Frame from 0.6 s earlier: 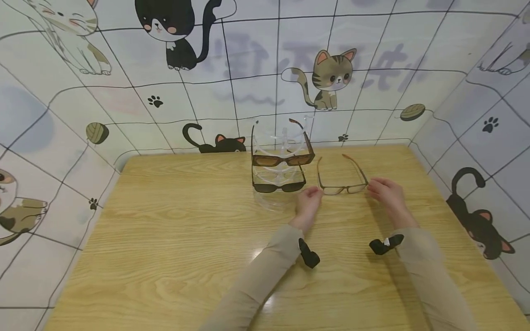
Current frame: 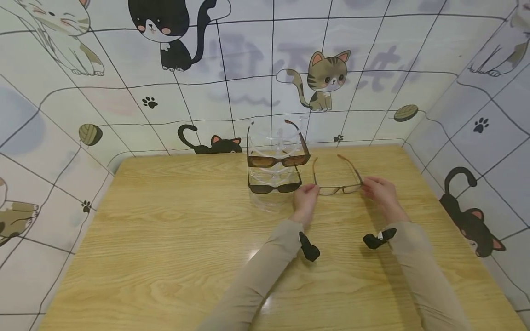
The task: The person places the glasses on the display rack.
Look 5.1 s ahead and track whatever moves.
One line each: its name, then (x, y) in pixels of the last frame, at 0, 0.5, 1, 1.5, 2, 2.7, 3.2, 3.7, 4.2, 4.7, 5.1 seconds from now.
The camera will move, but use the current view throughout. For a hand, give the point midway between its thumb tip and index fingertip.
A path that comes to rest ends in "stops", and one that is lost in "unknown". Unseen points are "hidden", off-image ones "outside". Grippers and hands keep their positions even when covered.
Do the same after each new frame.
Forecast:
thin-framed clear glasses with brown arms: (340, 188) (344, 192) (353, 197) (360, 199) (370, 199) (376, 195) (372, 185) (361, 175) (338, 163) (307, 150) (288, 144)
left hand: (322, 185) (324, 187) (330, 191) (337, 192) (343, 190) (346, 185) (341, 174) (328, 165) (304, 151) (275, 139) (256, 133)
right hand: (368, 178) (372, 182) (382, 187) (393, 188) (404, 187) (415, 183) (414, 173) (401, 161) (377, 146) (349, 135) (326, 129)

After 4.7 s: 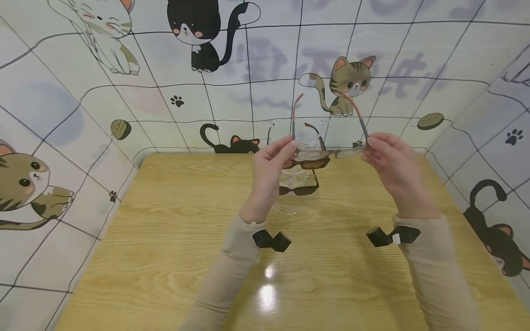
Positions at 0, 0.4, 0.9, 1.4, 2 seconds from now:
thin-framed clear glasses with brown arms: (330, 152) (311, 146) (300, 143) stops
left hand: (298, 141) (279, 133) (270, 132) (271, 134) (272, 136)
right hand: (373, 139) (350, 132) (337, 132) (335, 134) (333, 137)

